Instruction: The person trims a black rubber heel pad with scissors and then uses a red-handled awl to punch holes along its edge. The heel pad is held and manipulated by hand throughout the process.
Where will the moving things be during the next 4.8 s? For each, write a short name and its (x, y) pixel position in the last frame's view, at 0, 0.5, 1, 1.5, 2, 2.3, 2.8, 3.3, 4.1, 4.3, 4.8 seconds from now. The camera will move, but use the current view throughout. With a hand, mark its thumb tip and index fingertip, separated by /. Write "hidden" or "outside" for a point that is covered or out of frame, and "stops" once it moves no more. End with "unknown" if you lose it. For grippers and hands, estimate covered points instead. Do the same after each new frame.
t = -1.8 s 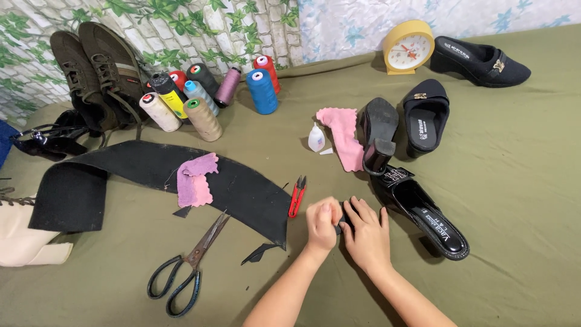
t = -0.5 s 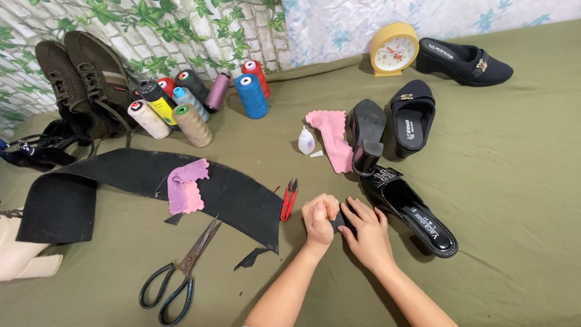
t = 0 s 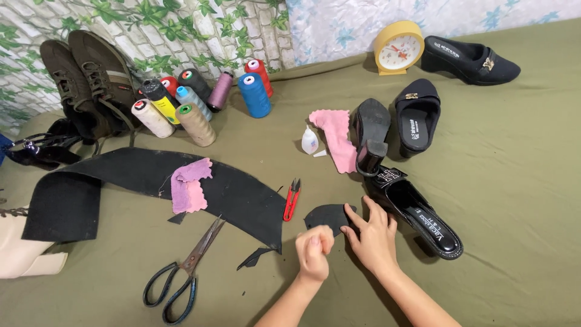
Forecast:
black rubber heel pad: (327, 218) (329, 219) (314, 224) (328, 220) (312, 224) (315, 223) (346, 229) (310, 232) (323, 232) (323, 232) (313, 217)
wooden-handled awl: hidden (304, 244) hidden hidden hidden hidden hidden hidden (269, 249) (264, 229) (274, 240)
left hand: (317, 234)/(323, 254) (298, 236)/(314, 251) (339, 201)/(344, 220) (327, 243)/(332, 261) (335, 206)/(340, 227) (347, 207)/(348, 226) (333, 203)/(341, 224) (331, 204)/(336, 224) (255, 237)/(281, 250) (284, 224)/(279, 216) (298, 233)/(293, 221)
right hand: (346, 228)/(347, 207) (351, 223)/(353, 206) (354, 225)/(351, 207) (353, 225)/(353, 207) (359, 223)/(356, 209) (363, 225)/(353, 212) (352, 234)/(354, 212) (341, 242)/(348, 204) (337, 237)/(346, 211) (341, 229)/(349, 215) (329, 192)/(322, 182)

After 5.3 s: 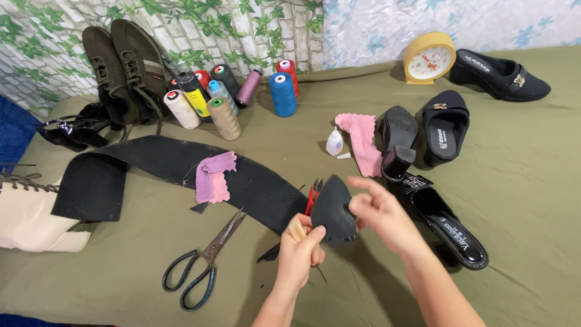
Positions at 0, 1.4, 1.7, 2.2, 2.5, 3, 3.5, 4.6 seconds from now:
black rubber heel pad: (334, 211) (346, 225) (345, 226) (347, 227) (344, 224) (350, 229) stops
wooden-handled awl: (300, 235) (288, 235) hidden hidden hidden hidden hidden hidden
left hand: (323, 226)/(312, 231) (286, 224)/(295, 240) (326, 194)/(329, 213) (336, 199)/(338, 219) (320, 229)/(325, 247) (343, 201)/(345, 219) (347, 204)/(348, 221) (348, 214)/(350, 231)
right hand: (351, 205)/(347, 182) (367, 227)/(367, 224) (345, 228)/(354, 213) (344, 231)/(352, 211) (345, 230)/(353, 212) (352, 239)/(355, 221) (352, 239)/(355, 221) (359, 239)/(360, 231)

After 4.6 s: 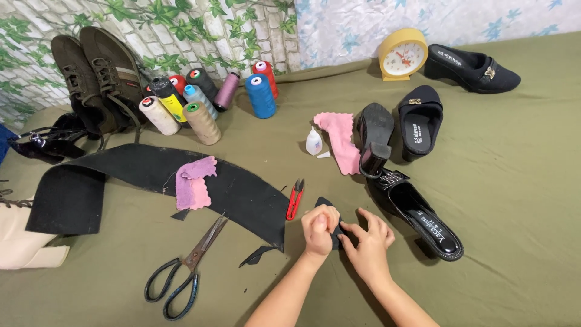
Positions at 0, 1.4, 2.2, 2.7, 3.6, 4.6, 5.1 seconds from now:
black rubber heel pad: (335, 225) (327, 216) (327, 224) (326, 219) (327, 222) (326, 226) (322, 225)
left hand: (324, 213)/(329, 230) (330, 222)/(333, 239) (313, 245)/(320, 264) (327, 230)/(332, 247) (322, 241)/(328, 258) (272, 224)/(287, 239) (294, 190)/(304, 209)
right hand: (342, 237)/(343, 228) (349, 246)/(350, 242) (348, 245)/(348, 241) (350, 247)/(350, 245) (351, 248)/(351, 245) (351, 242)/(348, 243) (320, 222)/(323, 202)

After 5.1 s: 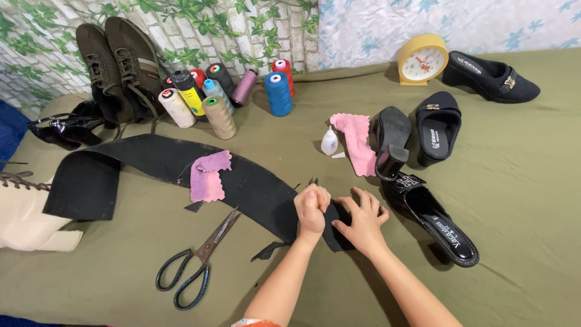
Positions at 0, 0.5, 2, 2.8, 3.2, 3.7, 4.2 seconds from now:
black rubber heel pad: (336, 225) (336, 227) (338, 226) (343, 212) (343, 209) (341, 214) (342, 217)
wooden-handled awl: hidden hidden hidden (309, 257) (301, 234) (298, 239) (291, 221)
left hand: (313, 188)/(321, 208) (310, 214)/(319, 238) (326, 244)/(331, 263) (301, 237)/(314, 256) (324, 221)/(314, 228) (322, 226)/(310, 235) (286, 207)/(304, 220)
right hand: (335, 222)/(338, 202) (338, 224)/(342, 213) (347, 221)/(347, 216) (348, 203)/(348, 192) (365, 203)/(368, 192) (368, 202)/(368, 196) (358, 217)/(364, 200)

